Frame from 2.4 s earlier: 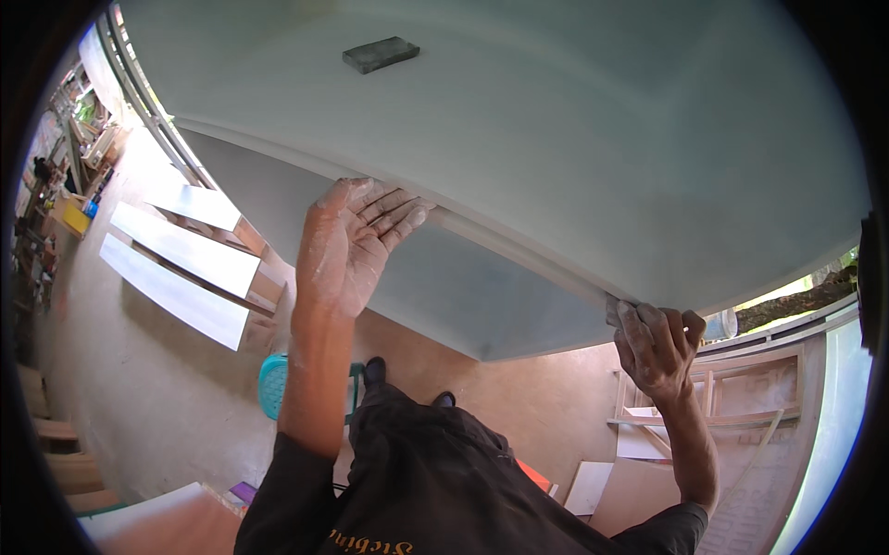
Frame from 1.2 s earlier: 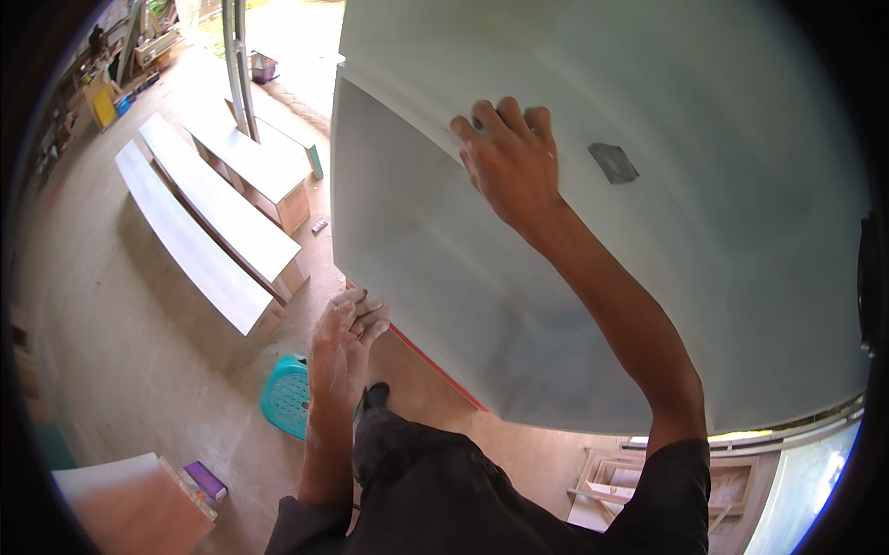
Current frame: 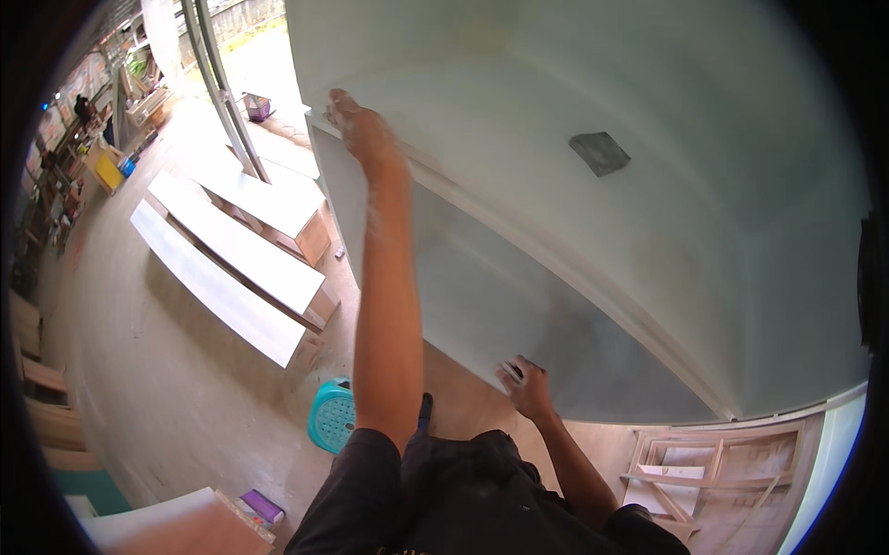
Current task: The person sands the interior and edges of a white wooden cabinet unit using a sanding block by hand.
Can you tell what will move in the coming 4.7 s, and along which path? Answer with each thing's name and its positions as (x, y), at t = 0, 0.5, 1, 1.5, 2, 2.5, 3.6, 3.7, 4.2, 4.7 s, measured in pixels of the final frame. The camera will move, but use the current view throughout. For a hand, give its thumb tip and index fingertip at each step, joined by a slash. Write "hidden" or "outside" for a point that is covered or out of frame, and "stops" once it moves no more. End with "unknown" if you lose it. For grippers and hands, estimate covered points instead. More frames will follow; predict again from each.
small folded gray sandpaper piece: (513, 370) (536, 421) (634, 448) (662, 447) (704, 457) (748, 368) (490, 72) (483, 62) (462, 53) (411, 86)
left hand: (345, 99)/(345, 95) (686, 318)/(644, 273) (692, 396)/(708, 375) (690, 374)/(703, 350) (651, 268)/(618, 235) (616, 245)/(595, 191) (349, 152)/(332, 149) (327, 129)/(292, 128) (328, 111)/(324, 116) (328, 118)/(330, 148)
right hand: (499, 368)/(508, 369) (532, 431)/(536, 419) (641, 441)/(639, 433) (669, 442)/(670, 432) (703, 451)/(710, 441) (743, 381)/(750, 360) (503, 72)/(491, 64) (494, 65)/(481, 59) (479, 62)/(464, 57) (441, 96)/(415, 84)

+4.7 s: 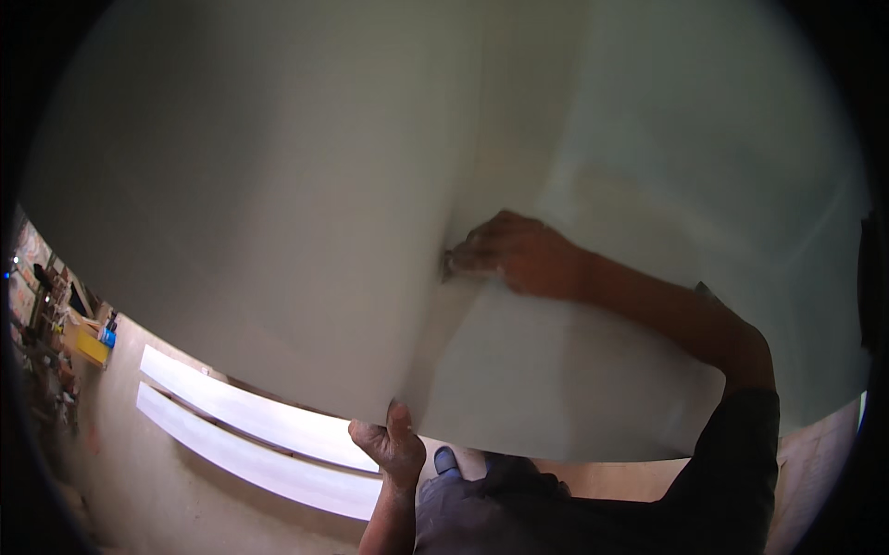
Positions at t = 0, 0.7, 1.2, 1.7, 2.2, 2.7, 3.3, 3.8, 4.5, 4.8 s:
small folded gray sandpaper piece: (451, 262) (431, 354) (415, 390) (410, 405) (410, 410) (426, 354) (420, 361) (423, 388) (435, 339) (456, 204)
left hand: (395, 402)/(403, 414) (368, 430)/(394, 396) (373, 419)/(401, 404) (373, 416)/(406, 389) (374, 415)/(400, 377) (373, 416)/(398, 378) (366, 422)/(395, 389) (370, 426)/(394, 393) (394, 389)/(390, 390) (389, 387)/(376, 386)
right hand: (498, 265)/(458, 259) (469, 360)/(428, 351) (463, 406)/(423, 385) (456, 430)/(421, 418) (459, 420)/(423, 401) (478, 392)/(428, 373) (477, 400)/(422, 390) (493, 398)/(431, 405) (494, 303)/(453, 306) (496, 198)/(467, 203)

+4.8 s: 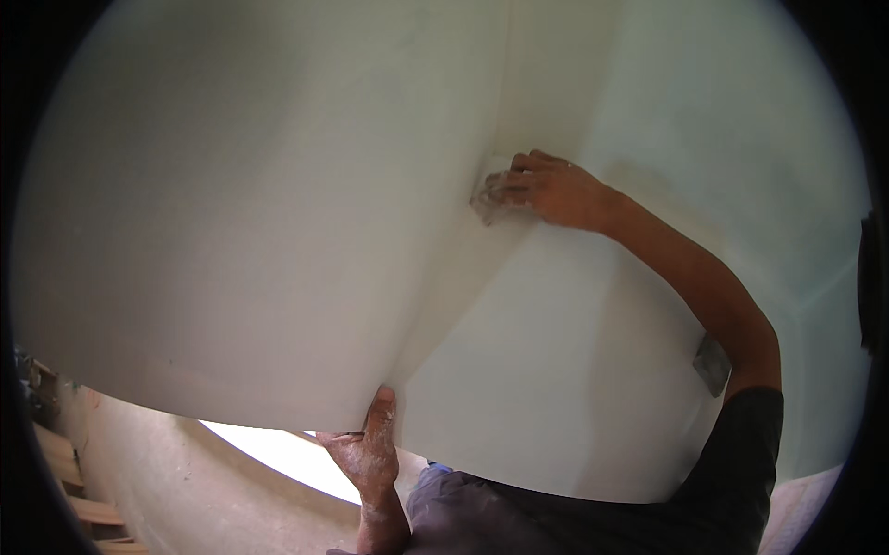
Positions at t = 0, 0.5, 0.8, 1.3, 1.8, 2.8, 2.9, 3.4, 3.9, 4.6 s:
small folded gray sandpaper piece: (485, 198) (503, 159) (465, 237) (528, 217) (518, 151) hidden hidden hidden hidden hidden
left hand: (389, 389)/(375, 384) (386, 394)/(392, 405) (387, 389)/(390, 394) (382, 430)/(364, 415) (391, 423)/(375, 405) (424, 417)/(404, 397) (430, 417)/(409, 396) (463, 433)/(424, 388) (474, 429)/(428, 388) (482, 412)/(444, 375)
right hand: (528, 198)/(497, 198) (538, 176)/(509, 168) (502, 260)/(470, 252) (546, 244)/(518, 223) (515, 152)/(531, 151) (513, 157)/(524, 168) (515, 161)/(527, 176) (552, 196)/(570, 197) (562, 203)/(579, 198) (544, 201)/(558, 185)

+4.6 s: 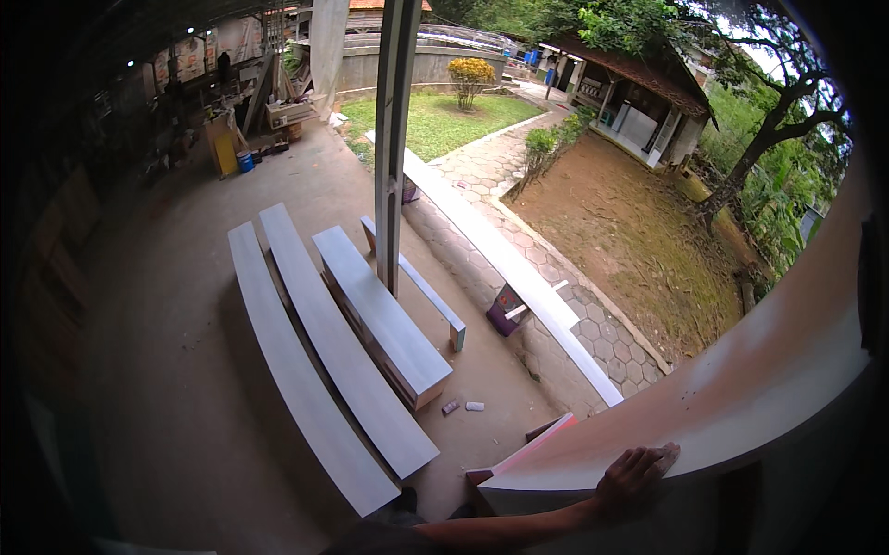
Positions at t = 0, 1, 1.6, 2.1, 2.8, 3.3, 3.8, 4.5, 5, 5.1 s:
small folded gray sandpaper piece: hidden hidden hidden hidden hidden hidden (730, 460) (687, 415) (652, 481) (649, 486)
left hand: (667, 482)/(673, 449) (730, 467)/(763, 397) (720, 467)/(756, 402) (732, 457)/(756, 404) (731, 465)/(763, 402) (734, 458)/(744, 405) (654, 506)/(671, 473) (638, 529)/(638, 487) (619, 515)/(609, 494) (621, 509)/(610, 489)
right hand: (725, 375)/(731, 368) (674, 457)/(688, 437) (717, 405)/(732, 389) (674, 458)/(708, 429) (715, 411)/(724, 404) (635, 508)/(623, 509) (729, 474)/(724, 461) (686, 436)/(684, 429) (656, 490)/(663, 485) (657, 494)/(665, 489)

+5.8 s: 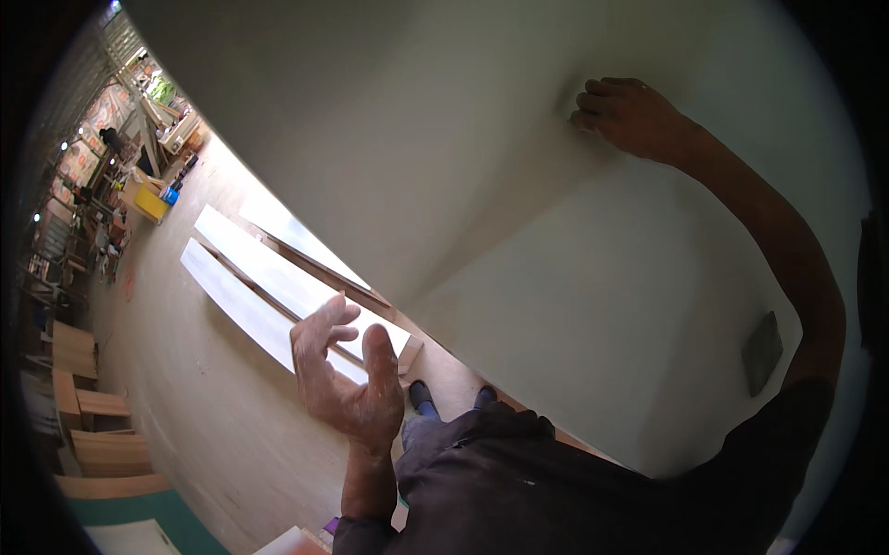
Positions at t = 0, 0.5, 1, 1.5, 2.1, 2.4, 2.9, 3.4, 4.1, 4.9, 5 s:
small folded gray sandpaper piece: (578, 108) (653, 130) (705, 192) (719, 262) (648, 214) (637, 237) (601, 288) (595, 299) (606, 336) (703, 458) (696, 461)
left hand: (370, 325)/(338, 294) (591, 234)/(555, 160) (628, 145)/(570, 104) (633, 148)/(581, 107) (470, 388)/(407, 314) (429, 289)/(393, 284) (372, 166)/(332, 141) (399, 238)/(394, 159) unknown
right hand: (590, 122)/(582, 115) (665, 142)/(669, 134) (712, 202)/(713, 192) (724, 269)/(721, 255) (669, 225)/(656, 210) (657, 252)/(643, 239) (625, 307)/(617, 284) (614, 325)/(611, 296) (617, 358)/(611, 334) (742, 457)/(722, 441) (734, 460)/(715, 448)

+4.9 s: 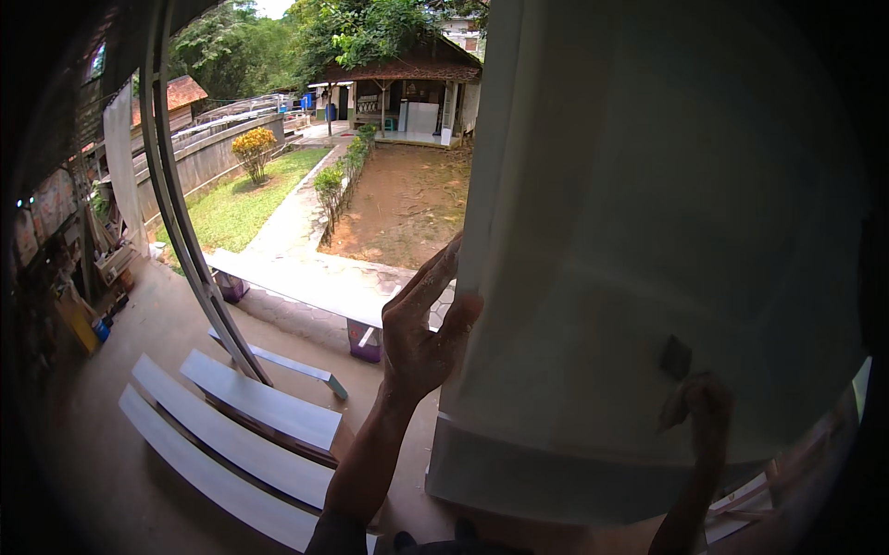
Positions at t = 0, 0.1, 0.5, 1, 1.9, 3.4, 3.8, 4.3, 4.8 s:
small folded gray sandpaper piece: (672, 409) (671, 416) (662, 426) (644, 349) (523, 222) (515, 232) (570, 244) (709, 297) hidden
left hand: (479, 293)/(462, 235) (480, 284)/(464, 228) (466, 356)/(453, 315) (484, 384)/(462, 384) (473, 381)/(453, 380) (417, 400)/(393, 400) (378, 386)/(361, 397) (369, 385)/(356, 379) (330, 381)/(319, 378)
right hand: (694, 387)/(678, 396) (692, 394)/(678, 404) (685, 406)/(674, 416) (649, 345)/(645, 331) (526, 229)/(524, 224) (516, 235)/(516, 233) (580, 254)/(578, 253) (708, 299)/(704, 296) (531, 243)/(530, 245)

